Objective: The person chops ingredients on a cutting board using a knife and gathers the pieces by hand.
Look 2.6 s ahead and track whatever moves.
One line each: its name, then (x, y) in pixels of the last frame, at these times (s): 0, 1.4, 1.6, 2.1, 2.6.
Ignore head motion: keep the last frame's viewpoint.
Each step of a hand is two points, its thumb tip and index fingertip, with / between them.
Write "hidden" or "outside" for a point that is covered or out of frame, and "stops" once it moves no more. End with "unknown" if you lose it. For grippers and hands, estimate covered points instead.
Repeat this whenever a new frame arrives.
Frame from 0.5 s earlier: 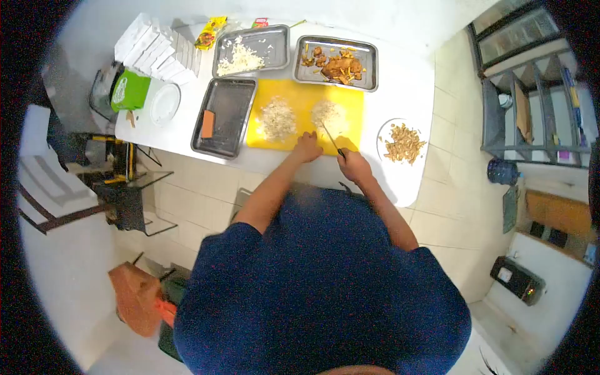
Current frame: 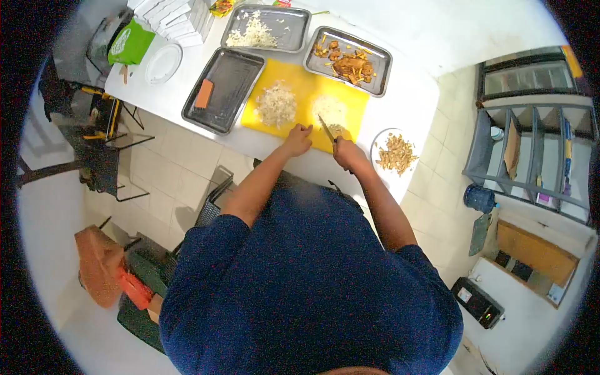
right hand: (336, 146)/(339, 148) (325, 149)/(331, 151) (330, 141)/(336, 146) stops

